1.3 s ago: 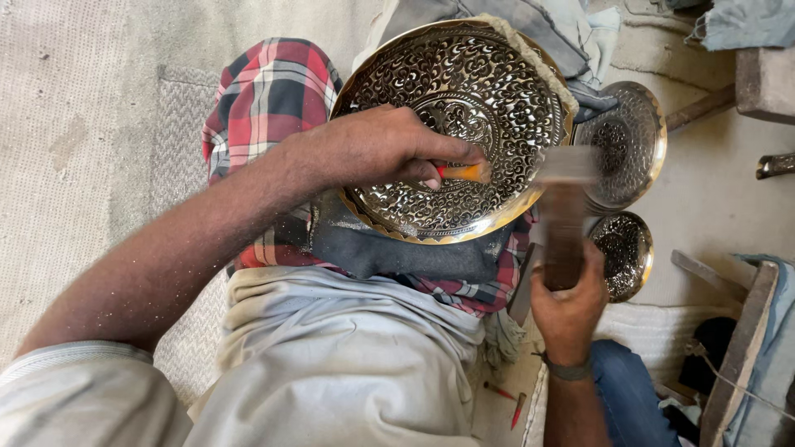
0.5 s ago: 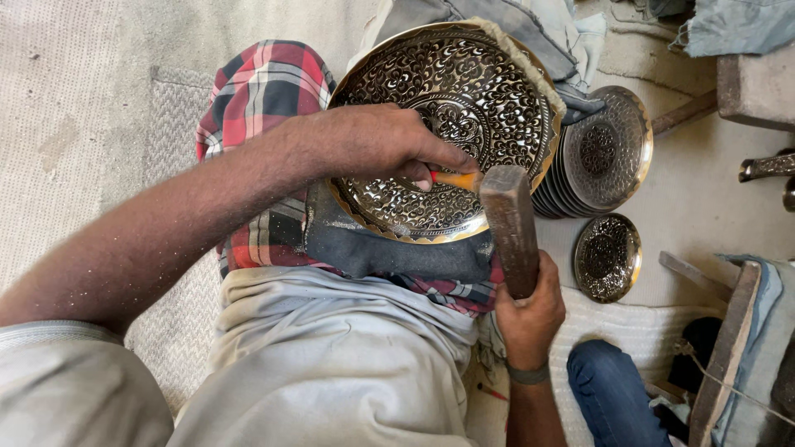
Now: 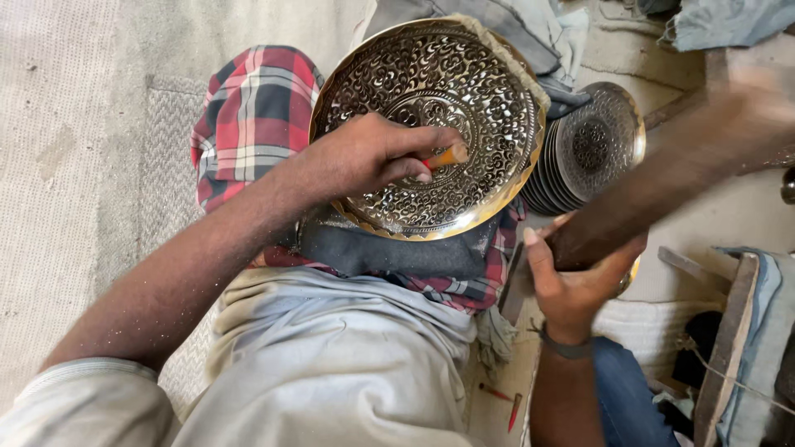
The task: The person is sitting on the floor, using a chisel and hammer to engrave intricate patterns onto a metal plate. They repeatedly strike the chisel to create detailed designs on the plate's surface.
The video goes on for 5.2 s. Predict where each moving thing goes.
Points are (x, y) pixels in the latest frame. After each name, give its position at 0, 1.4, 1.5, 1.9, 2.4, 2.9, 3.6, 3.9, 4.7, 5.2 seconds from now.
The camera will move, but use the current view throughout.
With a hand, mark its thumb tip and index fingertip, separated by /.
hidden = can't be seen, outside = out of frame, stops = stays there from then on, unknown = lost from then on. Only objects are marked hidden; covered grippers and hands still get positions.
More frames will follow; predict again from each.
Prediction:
orange and red handled chisel: (436, 160) (439, 164) (440, 161) (441, 154) (435, 138) (440, 145) (440, 149) (435, 141) stops
dark wooden mallet bar: (646, 192) (554, 214) (562, 210) (677, 250) (650, 199) (644, 181) (549, 177) (623, 187) (562, 186) (605, 182)
left hand: (427, 178)/(459, 138) (431, 181)/(467, 139) (427, 178)/(467, 139) (433, 176)/(463, 133) (431, 162)/(457, 107) (433, 167)/(465, 121) (436, 167)/(460, 123) (438, 165)/(457, 113) (432, 163)/(454, 115) (430, 163)/(455, 112)
right hand: (534, 238)/(626, 211) (553, 258)/(598, 214) (553, 262)/(585, 218) (579, 245)/(648, 231) (530, 223)/(600, 190) (561, 228)/(612, 176) (565, 232)/(624, 182) (581, 240)/(650, 200) (574, 236)/(607, 187) (574, 247)/(608, 187)

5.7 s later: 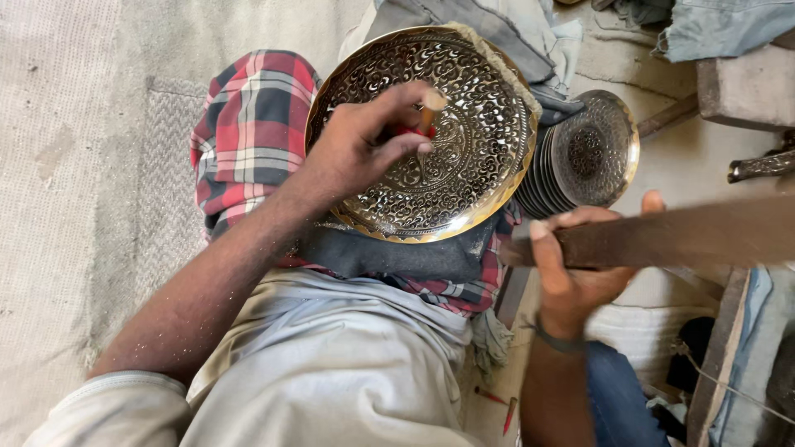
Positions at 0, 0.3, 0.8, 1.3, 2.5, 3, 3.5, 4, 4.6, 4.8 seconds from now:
orange and red handled chisel: (425, 129) (434, 134) (440, 132) (439, 135) (448, 145) (449, 144) (448, 149) (449, 136) stops
dark wooden mallet bar: (665, 237) (617, 167) (589, 152) (599, 153) (546, 186) (601, 178) (544, 184) (582, 175) (550, 182) (552, 181)
left hand: (431, 148)/(439, 89) (437, 156)/(448, 104) (441, 156)/(455, 101) (442, 160)/(460, 106) (440, 167)/(471, 120) (441, 167)/(473, 120) (441, 172)/(473, 127) (441, 158)/(467, 112) (439, 163)/(469, 120) (435, 163)/(467, 118)
right hand: (537, 219)/(630, 190) (559, 205)/(611, 174) (591, 226)/(619, 164) (590, 230)/(622, 177) (566, 236)/(598, 192) (567, 246)/(597, 201) (550, 235)/(590, 198) (555, 232)/(600, 193) (564, 233)/(595, 193) (558, 237)/(594, 193)

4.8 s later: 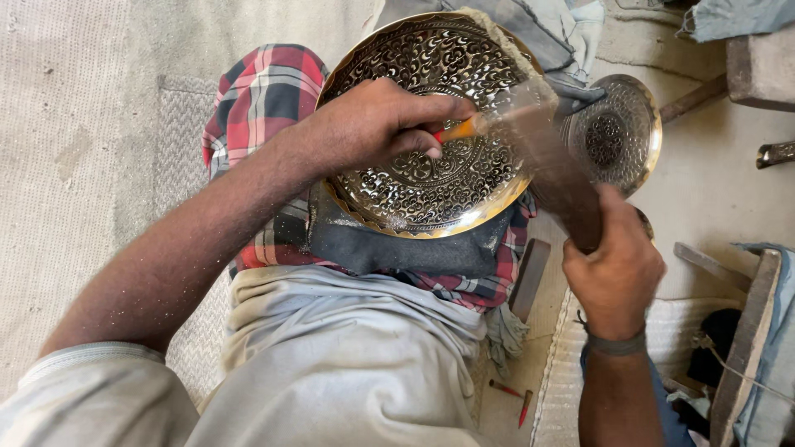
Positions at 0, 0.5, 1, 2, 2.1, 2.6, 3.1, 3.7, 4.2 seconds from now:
orange and red handled chisel: (448, 134) (403, 125) (401, 130) (405, 129) (406, 130) (397, 120) (450, 140) stops
dark wooden mallet bar: (559, 174) (640, 218) (556, 118) (541, 142) (551, 148) (572, 166) (661, 192) (679, 194) (571, 187)
left hand: (437, 157)/(469, 110) (410, 145)/(401, 90) (406, 151)/(400, 94) (408, 150)/(407, 96) (409, 150)/(410, 95) (416, 140)/(411, 89) (444, 164)/(468, 110) (441, 170)/(469, 122) (447, 170)/(472, 117)
right hand: (565, 231)/(603, 186) (528, 218)/(603, 185) (569, 191)/(604, 106) (593, 222)/(586, 146) (584, 214)/(612, 140) (561, 239)/(611, 178) (570, 225)/(616, 191) (588, 223)/(641, 189) (582, 221)/(625, 182)

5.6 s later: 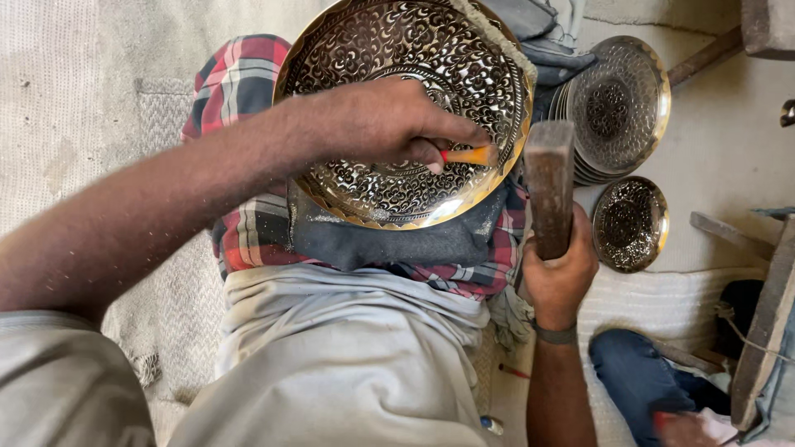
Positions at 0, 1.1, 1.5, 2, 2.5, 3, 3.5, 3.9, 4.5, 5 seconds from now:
orange and red handled chisel: (455, 156) (456, 163) (454, 165) (445, 149) (375, 124) (365, 124) (369, 124) (368, 137) (372, 125) (374, 128)
dark wooden mallet bar: (550, 196) (611, 220) (591, 225) (568, 204) (487, 119) (490, 102) (499, 87) (494, 130) (517, 89) (504, 126)
left hand: (444, 174)/(492, 145) (441, 177)/(488, 157) (439, 179)/(492, 159) (443, 162)/(489, 138) (378, 145)/(360, 100) (371, 139)/(351, 94) (374, 141)/(359, 96) (374, 143)/(362, 99) (375, 142)/(361, 90) (382, 147)/(368, 92)
right hand: (537, 239)/(574, 205) (541, 248)/(577, 223) (538, 246)/(577, 223) (532, 245)/(570, 215) (523, 181)/(545, 115) (560, 132)/(546, 41) (569, 150)/(532, 75) (576, 158)/(546, 74) (559, 161)/(577, 82) (555, 169)/(552, 89)

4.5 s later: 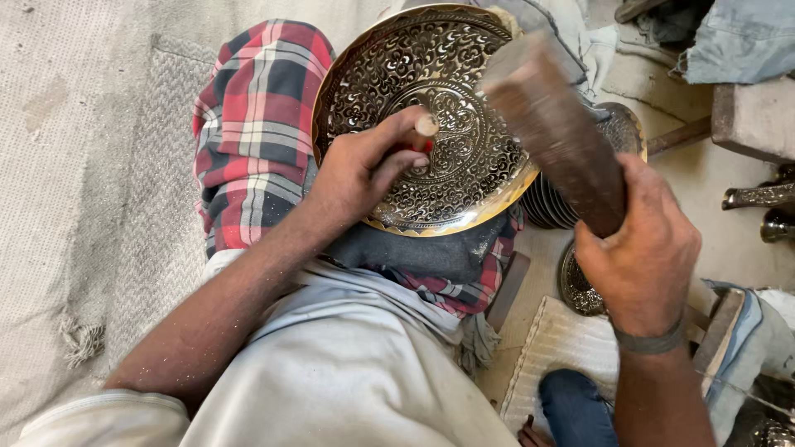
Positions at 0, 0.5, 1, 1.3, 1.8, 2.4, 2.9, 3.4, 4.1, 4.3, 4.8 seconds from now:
orange and red handled chisel: (422, 142) (423, 145) (408, 140) (398, 145) (397, 155) (430, 120) (429, 116) (421, 127) (427, 135) (434, 131) (431, 127)
dark wooden mallet bar: (569, 144) (550, 174) (555, 125) (511, 144) (494, 150) (593, 126) (608, 101) (544, 130) (552, 147) (562, 146) (620, 117)
left hand: (418, 158)/(423, 107) (423, 164)/(429, 110) (412, 160)/(411, 111) (408, 159)/(397, 120) (397, 163)/(387, 145) (435, 135)/(433, 75) (433, 137)/(430, 81) (431, 138)/(423, 90) (432, 143)/(422, 99) (432, 143)/(429, 100) (437, 148)/(434, 101)
right hand: (588, 215)/(630, 153) (584, 221)/(608, 154) (579, 208)/(596, 134) (580, 191)/(575, 119) (585, 196)/(556, 124) (594, 201)/(649, 119) (625, 178)/(650, 99) (632, 201)/(631, 114) (633, 201)/(645, 128) (639, 216)/(641, 131) (628, 202)/(643, 129)

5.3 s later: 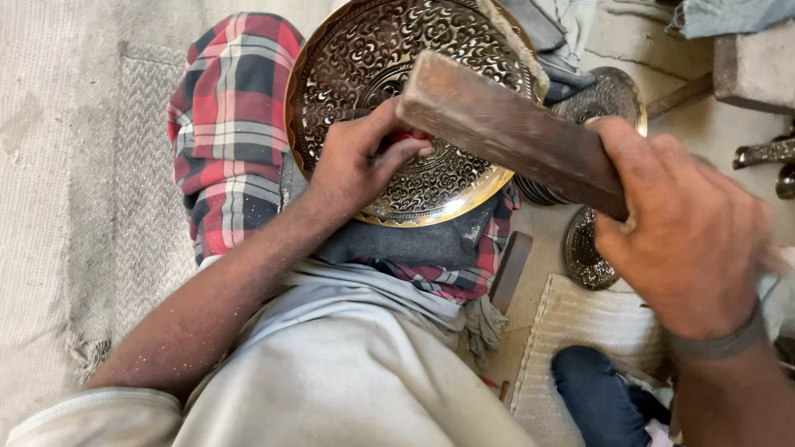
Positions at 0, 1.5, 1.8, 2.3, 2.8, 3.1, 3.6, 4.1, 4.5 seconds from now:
orange and red handled chisel: (419, 134) (473, 173) (471, 180) (463, 194) (441, 95) (408, 122) (445, 142) (446, 149) (446, 158)
dark wooden mallet bar: (540, 144) (537, 217) (585, 246) (510, 248) (553, 131) (633, 123) (631, 179) (616, 181) (560, 202)
large engraved brass plate: (414, 107) (414, 107) (414, 107) (414, 107) (428, 113) (435, 117) stops
left hand: (423, 149)/(420, 95) (457, 185)/(498, 163) (453, 190)/(496, 173) (445, 200)/(487, 199) (430, 99)/(453, 63) (414, 149)/(419, 93) (441, 170)/(462, 121) (441, 173)/(468, 127) (438, 180)/(471, 136)
right hand: (606, 204)/(614, 126) (523, 266)/(562, 234) (512, 269)/(554, 247) (492, 274)/(527, 257) (495, 197)/(547, 167) (546, 153)/(621, 111) (549, 227)/(611, 189) (575, 242)/(608, 197) (559, 250)/(589, 216)

